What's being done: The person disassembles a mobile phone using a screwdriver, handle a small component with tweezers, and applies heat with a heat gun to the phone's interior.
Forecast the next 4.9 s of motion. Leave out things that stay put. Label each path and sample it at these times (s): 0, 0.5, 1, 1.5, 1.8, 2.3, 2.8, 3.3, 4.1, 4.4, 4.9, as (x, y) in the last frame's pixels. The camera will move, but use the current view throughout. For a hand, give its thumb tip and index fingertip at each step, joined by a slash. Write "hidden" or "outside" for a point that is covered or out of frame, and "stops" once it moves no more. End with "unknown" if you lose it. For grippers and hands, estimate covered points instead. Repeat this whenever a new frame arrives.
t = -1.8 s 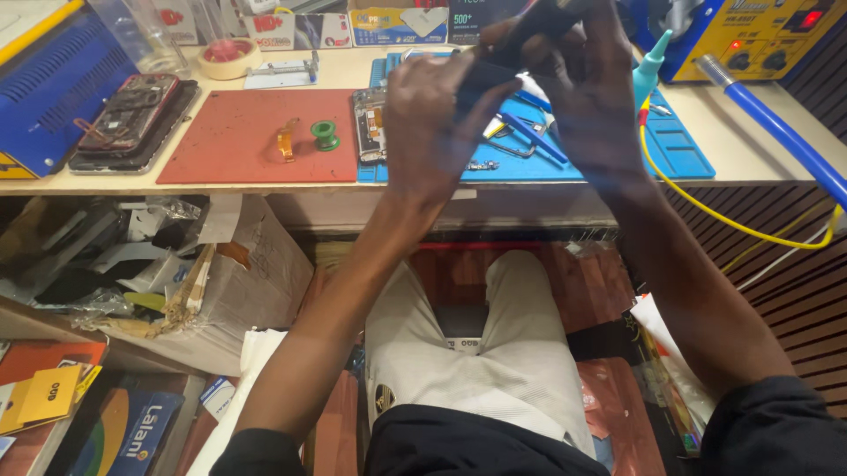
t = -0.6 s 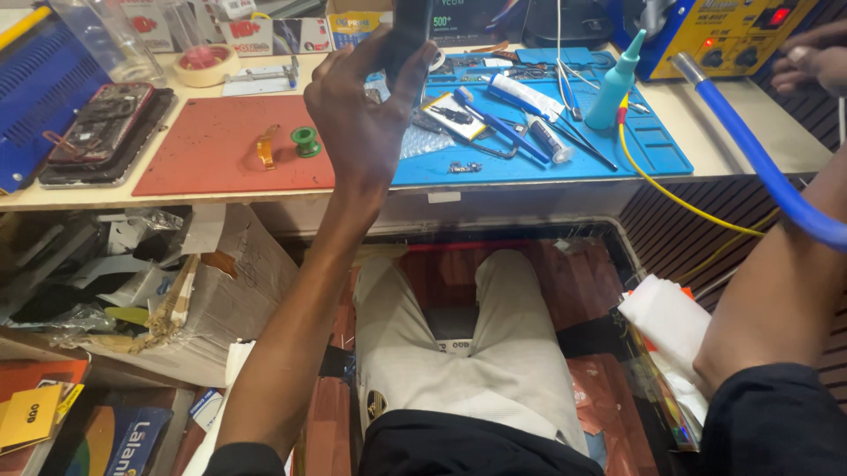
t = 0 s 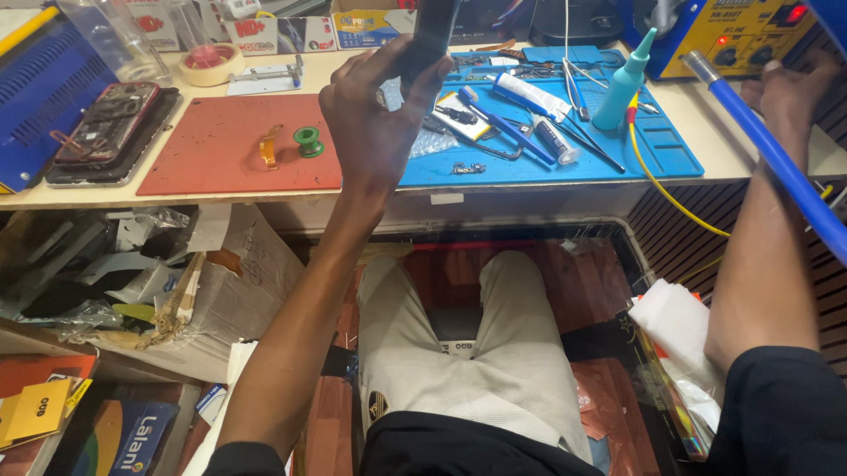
black hot air gun with blue hose: (430, 33) (436, 37) (441, 38) (442, 41) (447, 37) (449, 42) (445, 40) (439, 38) (485, 55) (512, 68) (526, 71)
left hand: (446, 65)/(415, 39) (451, 70)/(422, 40) (454, 72)/(427, 41) (457, 75)/(430, 46) (459, 78)/(429, 46) (462, 79)/(434, 49) (459, 78)/(431, 51) (454, 74)/(434, 55) (420, 31)/(437, 45) (428, 96)/(464, 115) (444, 121)/(451, 114)
right hand: (770, 71)/(797, 55) (756, 80)/(778, 58) (756, 97)/(773, 56) (758, 94)/(766, 62) (756, 89)/(761, 52) (722, 90)/(735, 66) (796, 52)/(786, 42) (653, 101)/(651, 50) (471, 82)/(479, 38) (541, 22)/(523, 17) (535, 24)/(525, 37)

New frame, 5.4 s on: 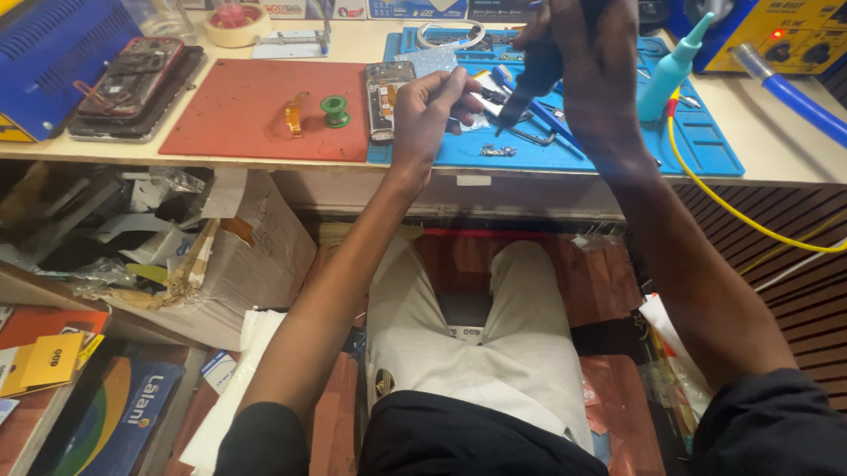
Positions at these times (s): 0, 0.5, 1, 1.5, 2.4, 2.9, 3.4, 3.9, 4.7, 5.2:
left hand: (462, 70)/(479, 89) (444, 59)/(448, 108) (440, 56)/(448, 107) (442, 56)/(456, 101) (446, 57)/(458, 101) stops
right hand: (564, 4)/(551, 19) (553, 4)/(548, 26) (545, 13)/(550, 24) (547, 17)/(554, 20) (547, 12)/(558, 5) (534, 23)/(545, 12) (550, 13)/outside (552, 15)/outside (564, 6)/(577, 0) (544, 14)/(557, 10)

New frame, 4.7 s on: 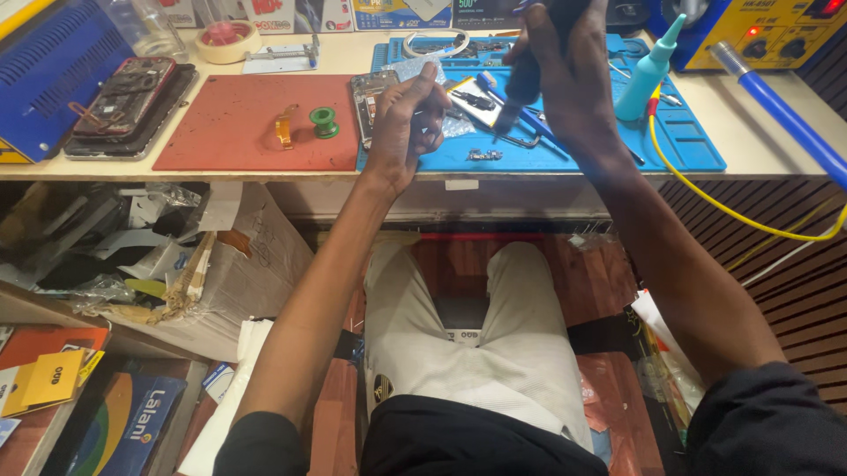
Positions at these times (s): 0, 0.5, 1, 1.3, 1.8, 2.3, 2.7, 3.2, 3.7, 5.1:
black hot air gun with blue hose: (533, 56) (520, 64) (519, 59) (518, 60) (522, 67) (530, 67) (582, 25) (591, 20) (526, 66) (528, 67)
left hand: (428, 65)/(441, 107) (429, 66)/(443, 108) (428, 67)/(443, 108) (429, 65)/(442, 107) (429, 67)/(441, 108) (450, 86)/(456, 104) (471, 127)/(465, 123) (472, 146)/(465, 139) (456, 91)/(459, 91) (398, 52)/(440, 85)
right hand: (534, 15)/(547, 10) (515, 24)/(528, 19) (519, 32)/(531, 18) (518, 25)/(531, 15) (526, 29)/(540, 19) (525, 20)/(533, 13) (638, 24)/(654, 6) (645, 53)/(647, 23) (534, 4)/(533, 10) (527, 23)/(543, 10)

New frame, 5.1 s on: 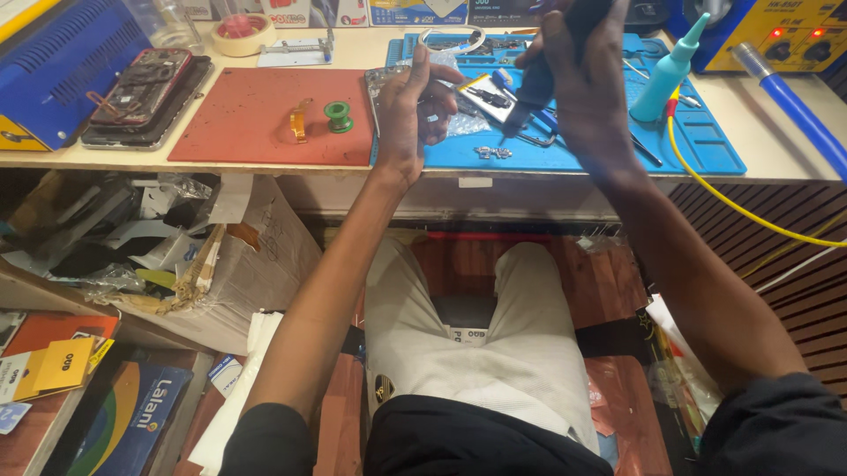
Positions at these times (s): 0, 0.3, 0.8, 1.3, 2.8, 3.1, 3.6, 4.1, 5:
left hand: (415, 47)/(457, 82) (417, 50)/(456, 83) (419, 50)/(458, 85) (424, 54)/(459, 85) stops

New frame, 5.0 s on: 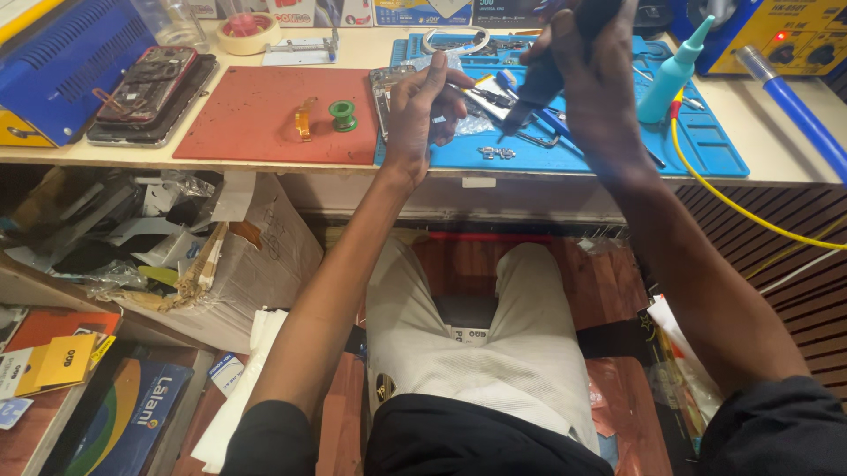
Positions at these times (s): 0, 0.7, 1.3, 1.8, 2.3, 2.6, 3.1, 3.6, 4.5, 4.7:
black hot air gun with blue hose: (552, 63) (555, 67) (544, 65) (544, 65) (545, 63) (550, 65) (544, 69) (542, 65) (550, 66) (595, 30)
left hand: (437, 54)/(469, 86) (439, 53)/(470, 86) (440, 55)/(470, 86) (439, 53)/(470, 86) (439, 56)/(470, 88) (440, 55)/(470, 88) (439, 55)/(470, 88) (437, 55)/(469, 88) (442, 55)/(472, 89) (426, 53)/(451, 99)
right hand: (562, 20)/(571, 12) (561, 16)/(568, 9) (545, 21)/(555, 10) (548, 33)/(559, 25) (552, 26)/(556, 20) (555, 29)/(562, 20) (548, 29)/(556, 17) (554, 30)/(559, 18) (554, 17)/(563, 4) outside

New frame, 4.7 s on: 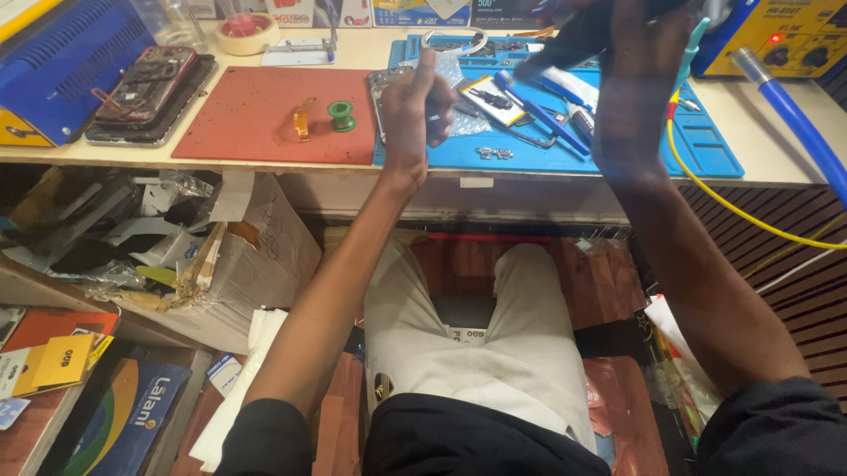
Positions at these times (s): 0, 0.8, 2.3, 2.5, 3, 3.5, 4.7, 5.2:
black hot air gun with blue hose: (589, 34) (591, 25) outside outside outside (724, 12) stops
small phone circuit board: (495, 153) (495, 153) (495, 153) (495, 153) (495, 153) (496, 152) (302, 132) hidden
green wire spool: (343, 116) (343, 116) (343, 116) (343, 116) (343, 116) (343, 116) (343, 116) (326, 112)
left hand: (423, 57)/(448, 103) outside/(593, 26) outside outside (563, 3)/(571, 11) (489, 154)/(480, 138) (278, 115)/(294, 113) (345, 119)/(339, 100)
right hand: outside (560, 57)/outside outside outside (749, 19)/outside (555, 113)/(547, 101) (525, 103)/(523, 92) (503, 121)/(503, 110)

